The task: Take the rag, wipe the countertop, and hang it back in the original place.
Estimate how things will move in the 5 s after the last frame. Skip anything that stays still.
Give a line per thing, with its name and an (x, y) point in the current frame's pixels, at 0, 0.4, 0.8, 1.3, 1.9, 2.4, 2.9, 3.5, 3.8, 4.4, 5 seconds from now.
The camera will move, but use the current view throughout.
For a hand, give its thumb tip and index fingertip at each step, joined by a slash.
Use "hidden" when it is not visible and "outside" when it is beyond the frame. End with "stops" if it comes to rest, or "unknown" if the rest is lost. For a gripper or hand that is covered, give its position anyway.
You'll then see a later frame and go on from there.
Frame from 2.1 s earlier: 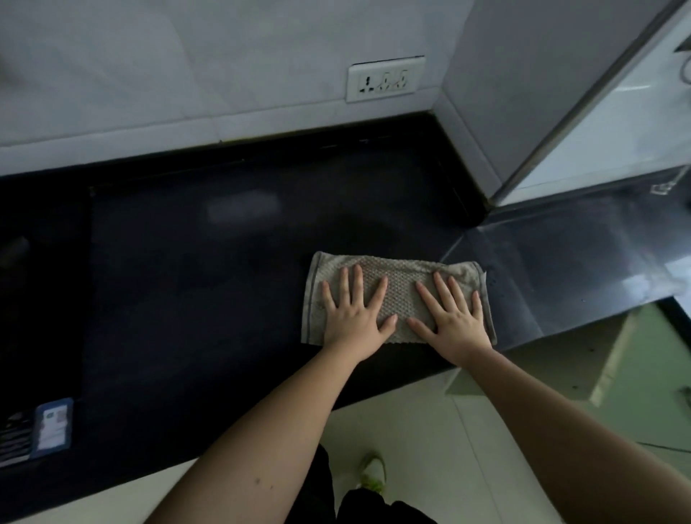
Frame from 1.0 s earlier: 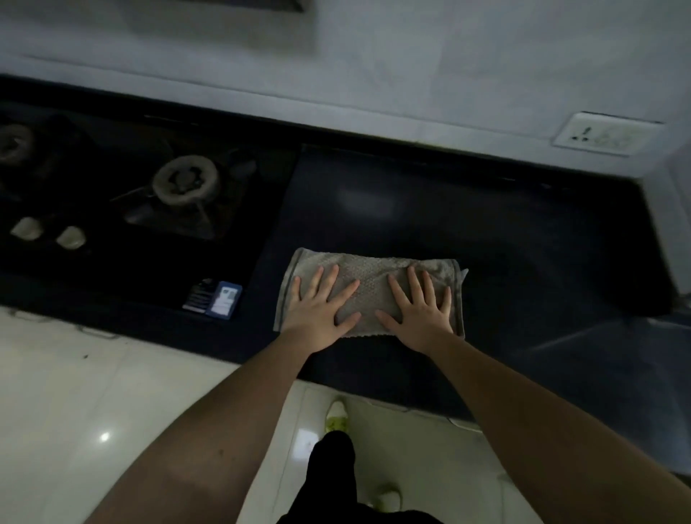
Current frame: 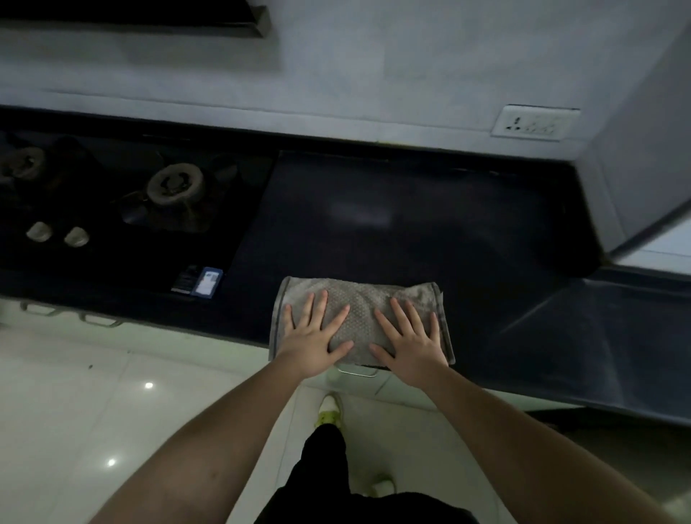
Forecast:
gray cleaning rag: (362, 322) (472, 336) (506, 319) (499, 269) (495, 203) (495, 195) (490, 204) (426, 253) (394, 281) (385, 297) (387, 299)
left hand: (352, 339)/(345, 301) (463, 349)/(457, 310) (498, 333)/(491, 296) (495, 283)/(490, 252) (494, 213)/(489, 189) (496, 203)/(490, 181) (486, 215)/(478, 194) (416, 265)/(414, 237) (383, 294)/(382, 264) (364, 295)/(367, 271) (334, 265)/(341, 248)
right hand: (372, 342)/(379, 306) (482, 358)/(494, 322) (520, 338)/(529, 302) (510, 281)/(521, 253) (505, 215)/(516, 195) (505, 202)/(514, 182) (498, 217)/(508, 196) (432, 266)/(447, 241) (401, 298)/(416, 268) (412, 294)/(422, 278) (442, 268)/(443, 262)

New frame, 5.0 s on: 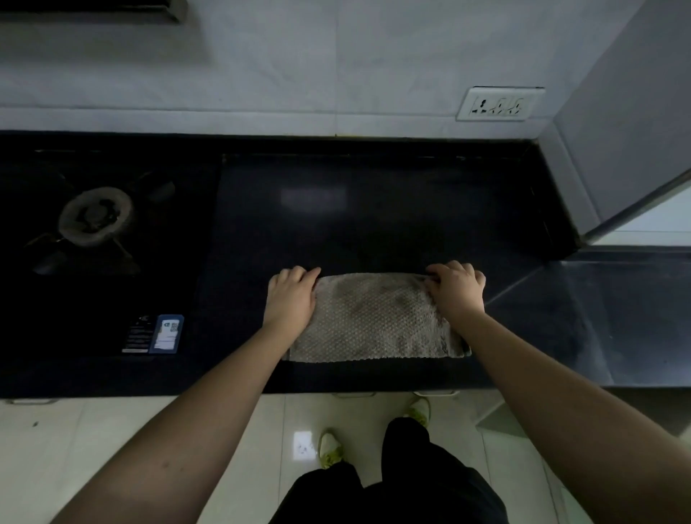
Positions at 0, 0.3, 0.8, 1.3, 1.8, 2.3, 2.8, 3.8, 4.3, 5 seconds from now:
gray cleaning rag: (377, 317) (377, 318) (373, 317) (375, 321) (383, 333) (468, 339) (682, 465) outside outside outside
left hand: (314, 289)/(317, 267) (320, 311)/(322, 301) (319, 323)/(338, 310) (329, 347)/(340, 328) (352, 370)/(359, 335) (420, 321)/(423, 309) (663, 339)/(639, 328) outside outside outside
right hand: (430, 275)/(428, 267) (431, 296)/(427, 285) (433, 338)/(426, 329) (426, 366)/(421, 359) (434, 354)/(434, 343) (533, 316)/(520, 308) outside outside outside outside

